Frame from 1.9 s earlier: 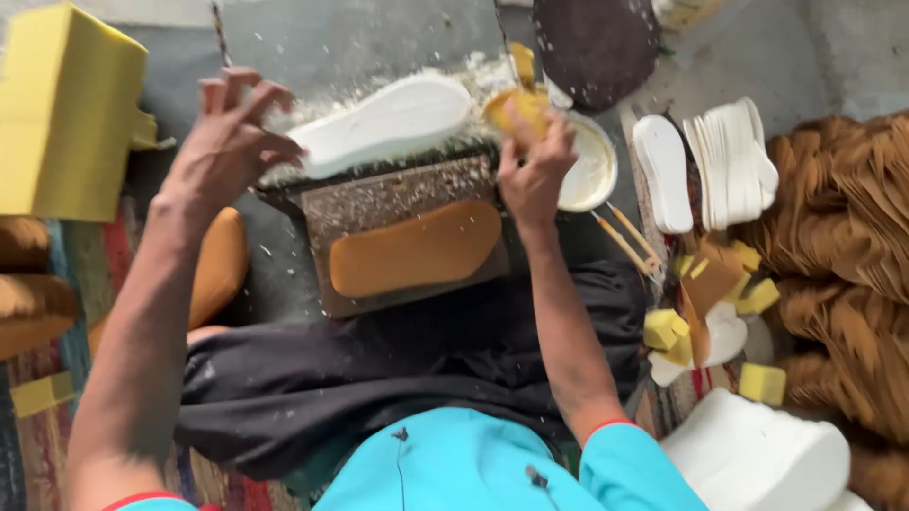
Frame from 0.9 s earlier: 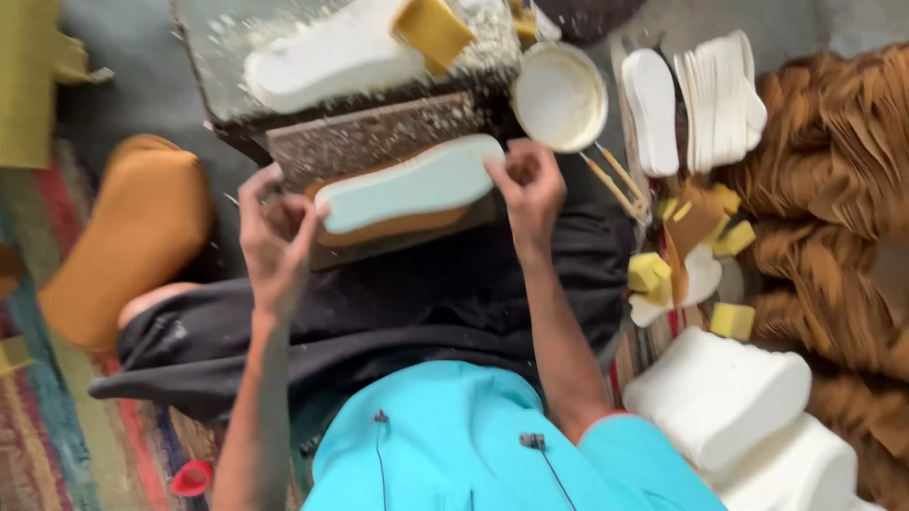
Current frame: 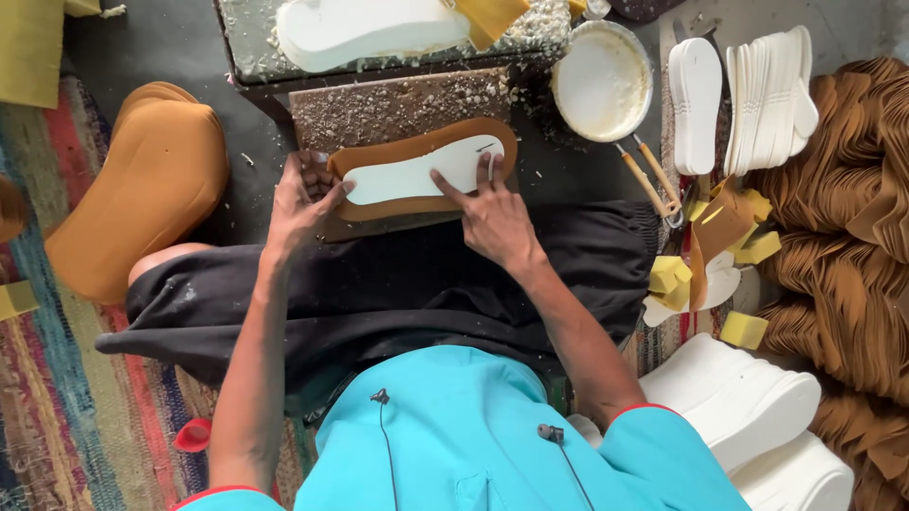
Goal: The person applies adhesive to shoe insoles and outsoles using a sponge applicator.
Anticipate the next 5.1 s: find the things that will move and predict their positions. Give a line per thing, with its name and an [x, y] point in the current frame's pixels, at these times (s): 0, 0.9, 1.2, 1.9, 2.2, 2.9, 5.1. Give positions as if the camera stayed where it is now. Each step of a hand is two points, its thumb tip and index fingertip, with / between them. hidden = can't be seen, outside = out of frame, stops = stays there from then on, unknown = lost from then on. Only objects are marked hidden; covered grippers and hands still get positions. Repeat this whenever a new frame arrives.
yellow glue sponge: [490, 16] [490, 16] [490, 16] [490, 16] [490, 16] outside outside
brown sole-shaped sheet: [142, 194] [164, 165] [393, 303] [432, 167] [433, 168] [423, 161] [423, 161]
left hand: [350, 183]/[323, 164] [185, 182]/[184, 171] [348, 310]/[374, 256] [323, 193]/[318, 173] [330, 194]/[323, 177] [302, 72]/[269, 40] unknown
right hand: [472, 208]/[431, 169] [446, 251]/[468, 221] [432, 277]/[429, 261] [499, 141]/[506, 136] [501, 140]/[509, 138] [453, 36]/outside [384, 41]/outside

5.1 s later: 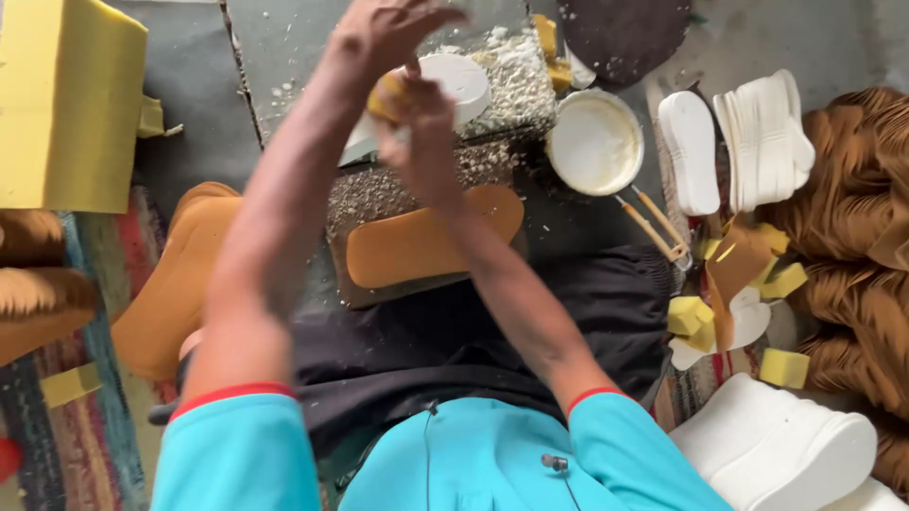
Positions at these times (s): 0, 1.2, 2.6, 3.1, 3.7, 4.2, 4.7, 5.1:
yellow glue sponge: [388, 98] [455, 116] stops
white foam insole: hidden [299, 167] [422, 236] [422, 235] [412, 232] [429, 237] stops
brown sole-shaped sheet: [173, 284] [173, 284] [173, 284] [173, 284] [173, 284] [173, 284] [173, 284] [200, 250]
right hand: [381, 127]/[386, 93] [437, 109]/[449, 70] [486, 236]/[464, 220] [485, 261]/[430, 232] [471, 257]/[419, 228] [567, 252]/[573, 236] [581, 246]/[579, 243] [497, 297]/[519, 274]

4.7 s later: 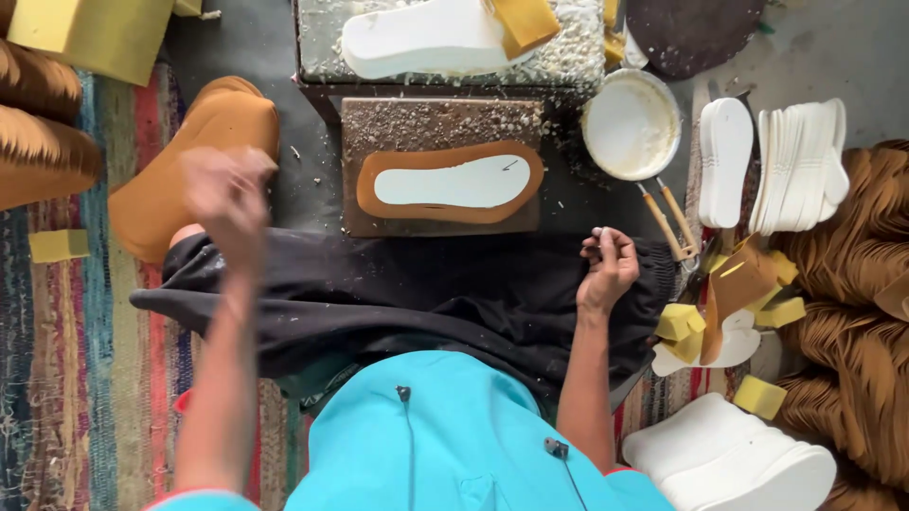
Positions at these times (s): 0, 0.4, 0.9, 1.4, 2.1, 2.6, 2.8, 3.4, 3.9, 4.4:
yellow glue sponge: [524, 21] [524, 21] [524, 21] [524, 21] [598, 16] [677, 104] [631, 56] [423, 0] [473, 22] [471, 25]
white foam insole: [430, 38] [430, 38] [430, 38] [430, 38] [430, 38] [430, 38] [430, 38] [494, 19] [516, 28] [490, 23]
brown sole-shaped sheet: [173, 177] [239, 139] [477, 230] [474, 186] [498, 149] stops
left hand: [259, 174]/[250, 176] [268, 166]/[276, 163] [386, 257]/[390, 229] [385, 191]/[379, 179] [378, 73]/[373, 61] [369, 84]/[378, 57] [361, 78]/[383, 68] [356, 81]/[385, 74] outside [360, 84]/[379, 47]
right hand: [608, 233]/[607, 230] [519, 254]/[547, 237] [539, 215]/[537, 203] [526, 174]/[546, 169] [577, 59]/[606, 24] [648, 146]/[668, 116] [597, 100]/[618, 60] [450, 56]/[429, 5] [431, 66]/[441, 38] [475, 80]/[466, 31]

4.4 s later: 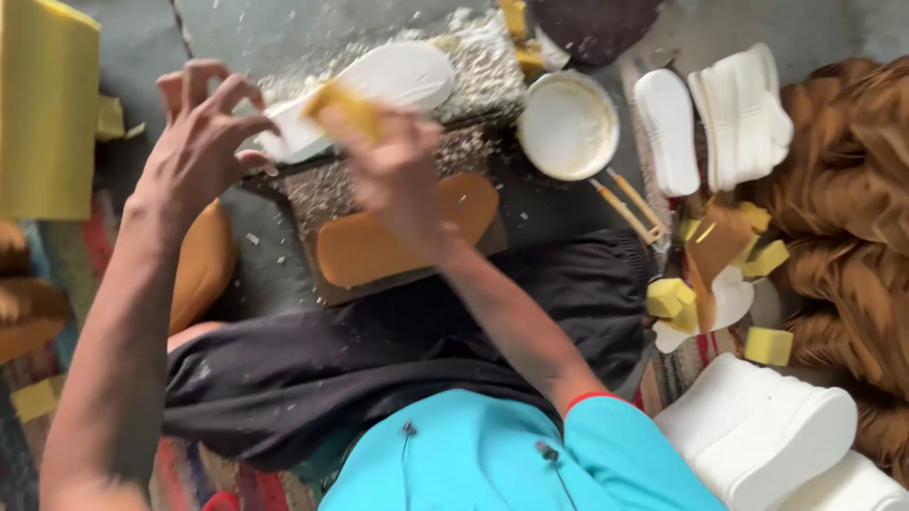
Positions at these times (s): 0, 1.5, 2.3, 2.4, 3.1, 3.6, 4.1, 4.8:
yellow glue sponge: [342, 109] [419, 81] stops
white foam insole: [372, 89] [406, 242] [407, 232] [407, 231] [409, 237] [409, 237] [409, 237] hidden
brown sole-shaped sheet: [202, 263] [202, 263] [202, 263] [202, 263] [202, 263] [153, 316] [141, 297] [426, 243]
left hand: [268, 174]/[276, 136] [323, 265]/[289, 240] [341, 252]/[312, 236] [341, 251]/[310, 233] [160, 239]/[144, 234] [187, 280]/[196, 264] [108, 264]/[119, 266] [340, 271]/[336, 244]
right hand: [374, 147]/[346, 109] [486, 196]/[507, 170] [474, 252]/[422, 222] [473, 255]/[422, 223] [586, 248]/[577, 241] [397, 316]/[405, 289] [390, 308]/[403, 264] [495, 205]/[496, 187]

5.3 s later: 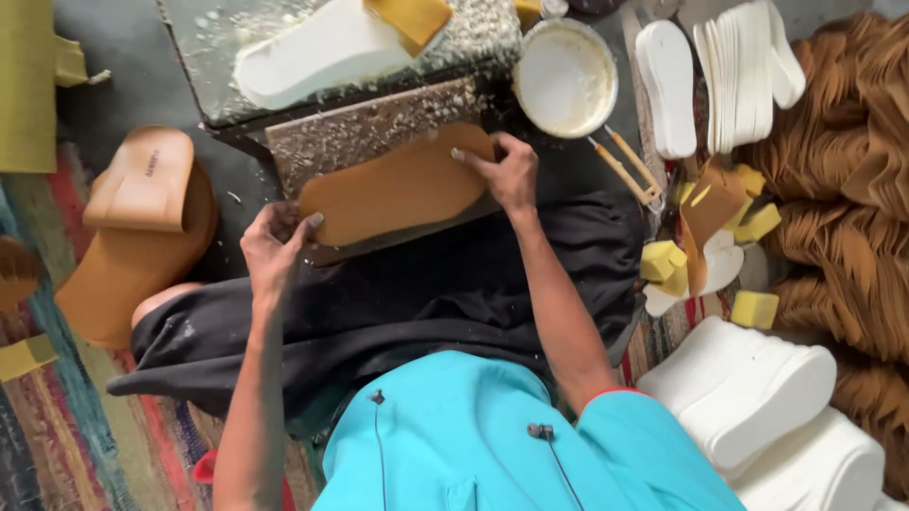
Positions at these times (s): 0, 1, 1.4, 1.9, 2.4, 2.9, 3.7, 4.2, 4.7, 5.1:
yellow glue sponge: [409, 17] [565, 85] [487, 41] [393, 1] [356, 39] [350, 158] [395, 21] stops
white foam insole: [324, 53] [324, 53] [324, 53] [335, 60] [344, 71] [369, 47] [259, 168] [396, 212] [399, 190] [400, 189]
brown sole-shaped sheet: [396, 186] [390, 164] stops
left hand: [315, 217]/[301, 216] [283, 115]/[274, 92] [276, 116]/[277, 95] [263, 121]/[279, 107] outside [299, 70]/[313, 17] [130, 208]/[116, 187] [302, 245]/[252, 204] [320, 205]/[283, 180] [332, 208]/[298, 184]
right hand: [459, 156]/[480, 149] [577, 107]/[583, 79] [483, 73]/[487, 41] [381, 50]/[371, 34] [379, 65]/[379, 27] [360, 192]/[354, 148] [385, 104]/[397, 42] [475, 188]/[488, 167] [468, 155]/[488, 137] [474, 179]/[449, 167]

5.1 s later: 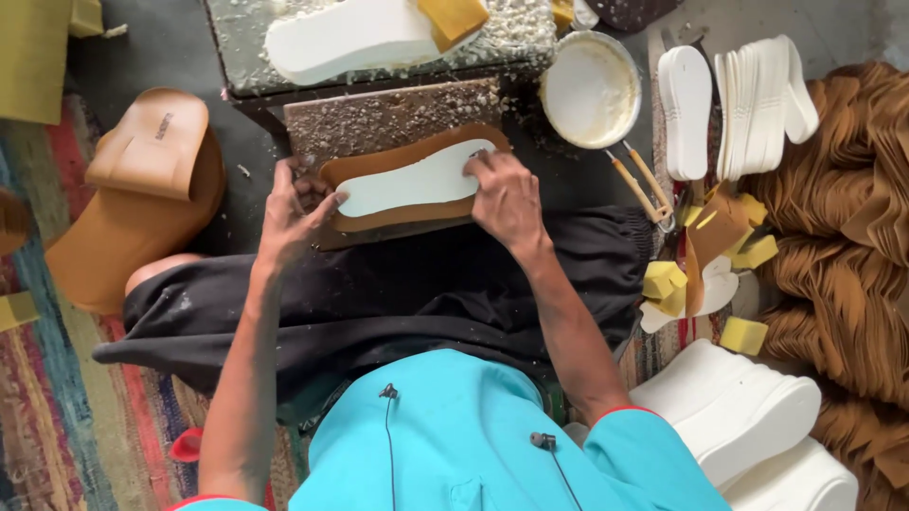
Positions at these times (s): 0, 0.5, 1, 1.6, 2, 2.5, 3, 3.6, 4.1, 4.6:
yellow glue sponge: [452, 17] [452, 17] [452, 17] [452, 17] [452, 17] [452, 17] [452, 17] [452, 17] [613, 77] [606, 92]
brown sole-shaped sheet: [151, 145] [151, 145] [133, 139] [285, 284] [321, 231] [382, 248] [410, 168] [409, 193] stops
left hand: [340, 193]/[307, 163] [341, 194]/[334, 148] [145, 158]/[80, 131] [214, 265]/[228, 216] [266, 224]/[264, 212] [296, 249]/[307, 222] [334, 208]/[308, 184] [313, 167]/[265, 137] [290, 98]/[284, 79] [287, 104]/[298, 89]
right hand: [487, 181]/[464, 165] [478, 212]/[422, 174] [473, 228]/[473, 216] [440, 258]/[345, 206] [371, 345]/[355, 252] [471, 264]/[462, 250] [487, 148]/[498, 141] [488, 107]/[512, 105] [597, 102]/[619, 70] [592, 103]/[610, 74]

